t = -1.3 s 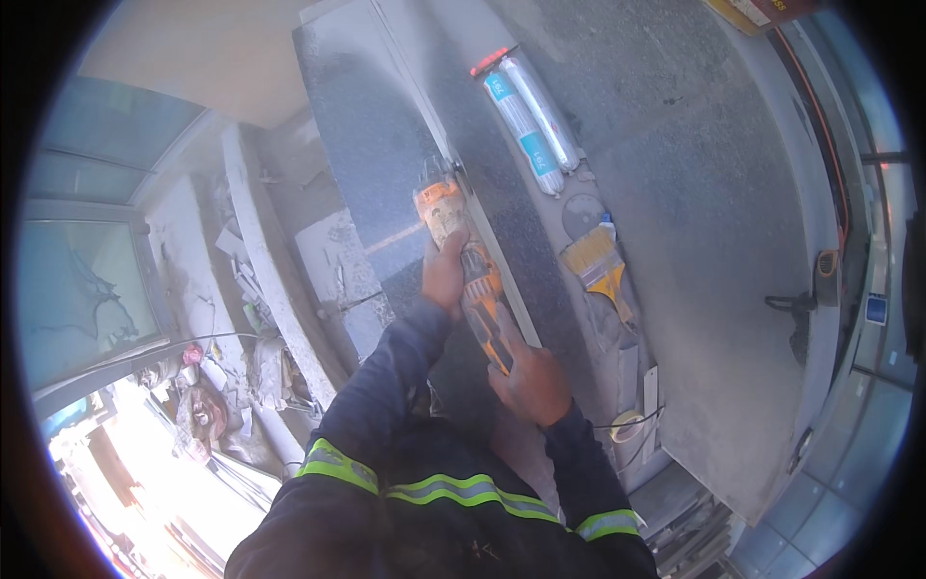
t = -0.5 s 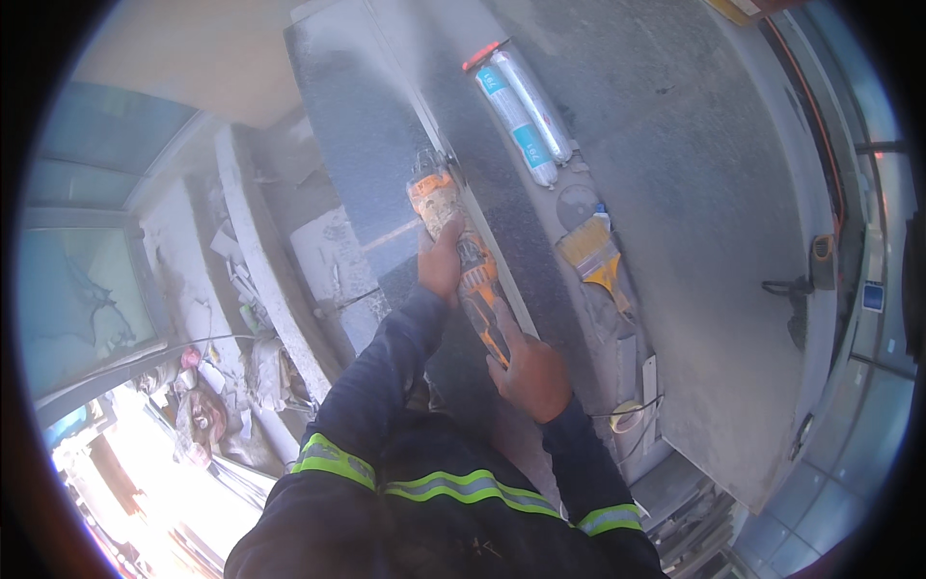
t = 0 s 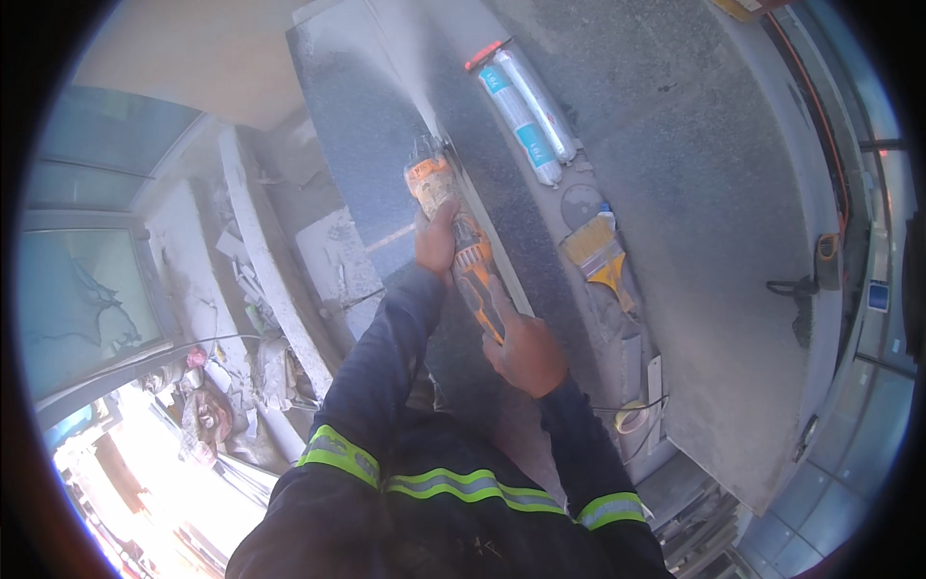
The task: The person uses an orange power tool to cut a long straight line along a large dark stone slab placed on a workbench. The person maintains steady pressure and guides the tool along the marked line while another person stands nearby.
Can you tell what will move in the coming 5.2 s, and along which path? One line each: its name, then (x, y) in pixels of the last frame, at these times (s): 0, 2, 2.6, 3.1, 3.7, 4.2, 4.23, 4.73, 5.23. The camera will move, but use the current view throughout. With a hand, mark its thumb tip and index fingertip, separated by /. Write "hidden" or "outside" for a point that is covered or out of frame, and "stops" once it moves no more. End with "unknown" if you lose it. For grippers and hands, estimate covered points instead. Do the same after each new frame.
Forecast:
orange angle grinder: (457, 233) (459, 242) (469, 257) (471, 263) (474, 271) (476, 277) (476, 277) (480, 284) (483, 289)
left hand: (451, 200)/(449, 195) (453, 210)/(450, 206) (468, 232)/(467, 225) (472, 238)/(469, 229) (473, 247)/(470, 236) (475, 253)/(471, 241) (475, 254)/(471, 242) (480, 261)/(477, 251) (483, 266)/(476, 252)
right hand: (486, 339)/(497, 273) (487, 350)/(497, 284) (495, 369)/(507, 301) (498, 373)/(512, 306) (500, 380)/(513, 314) (502, 385)/(516, 320) (502, 386)/(516, 321) (506, 392)/(520, 329) (507, 394)/(522, 332)

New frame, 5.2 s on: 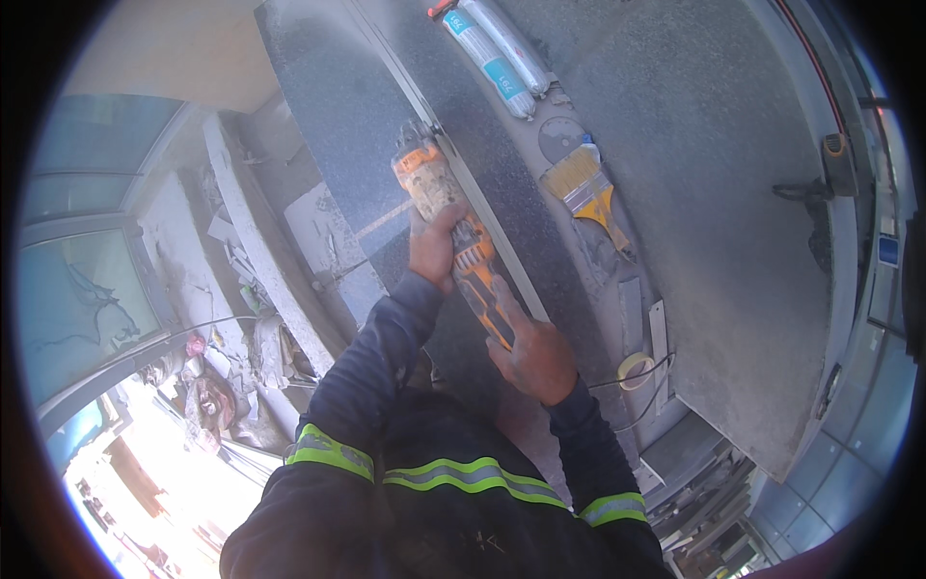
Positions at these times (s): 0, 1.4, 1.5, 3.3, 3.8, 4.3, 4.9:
orange angle grinder: (457, 229) (442, 213) (446, 219) (445, 210) (448, 210) (446, 209) (456, 232)
left hand: (456, 205)/(450, 194) (423, 178)/(441, 178) (425, 184)/(443, 183) (430, 171)/(440, 170) (433, 176)/(442, 173) (430, 172)/(438, 171) (450, 197)/(446, 192)
right hand: (491, 344)/(501, 272) (478, 324)/(487, 255) (481, 331)/(490, 262) (477, 319)/(491, 247) (484, 322)/(495, 251) (480, 319)/(492, 244) (494, 346)/(506, 273)

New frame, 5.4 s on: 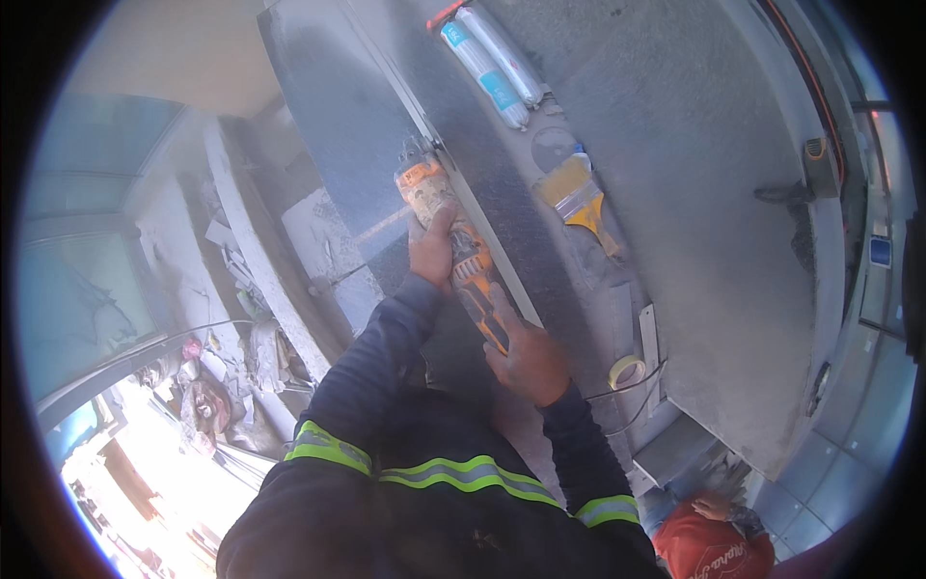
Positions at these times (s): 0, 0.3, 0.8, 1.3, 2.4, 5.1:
orange angle grinder: (454, 236) (457, 237) (460, 245) (469, 258) (461, 245) (466, 259)
left hand: (449, 207)/(441, 202) (451, 208)/(441, 202) (453, 216)/(443, 210) (459, 228)/(449, 222) (448, 215)/(449, 209) (455, 229)/(453, 222)
right hand: (488, 348)/(498, 281) (492, 347)/(501, 283) (493, 358)/(502, 292) (501, 369)/(510, 305) (494, 358)/(505, 289) (497, 371)/(511, 303)

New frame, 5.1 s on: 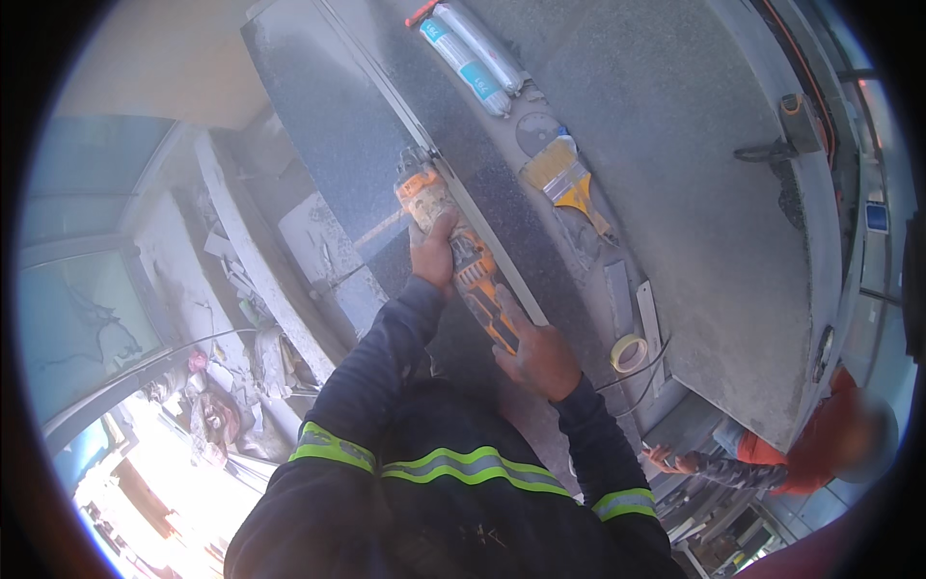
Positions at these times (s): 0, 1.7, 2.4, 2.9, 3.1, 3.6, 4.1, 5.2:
orange angle grinder: (459, 242) (468, 259) (441, 210) (463, 245) (458, 235) (450, 222) (461, 242) (463, 250)
left hand: (446, 213)/(445, 208) (458, 227)/(448, 224) (433, 178)/(427, 176) (454, 214)/(445, 211) (448, 204)/(439, 199) (440, 189)/(433, 190) (452, 208)/(441, 206) (453, 218)/(443, 214)
right hand: (496, 350)/(505, 281) (505, 359)/(513, 294) (480, 313)/(486, 244) (501, 349)/(509, 283) (496, 338)/(503, 272) (486, 326)/(495, 257) (498, 344)/(507, 277) (500, 355)/(508, 287)

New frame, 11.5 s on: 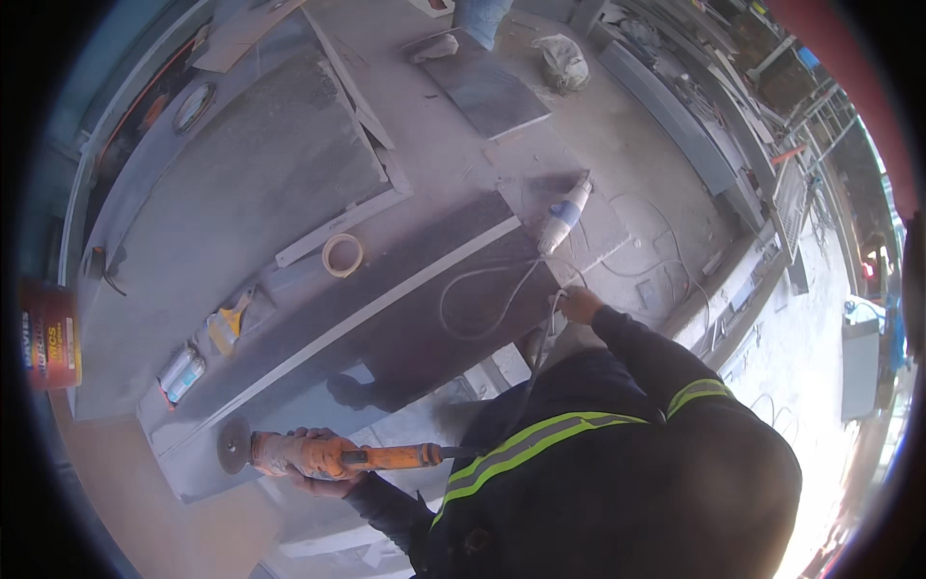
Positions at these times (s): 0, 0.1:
left hand: (279, 472)/(282, 438) (299, 466)/(299, 431)

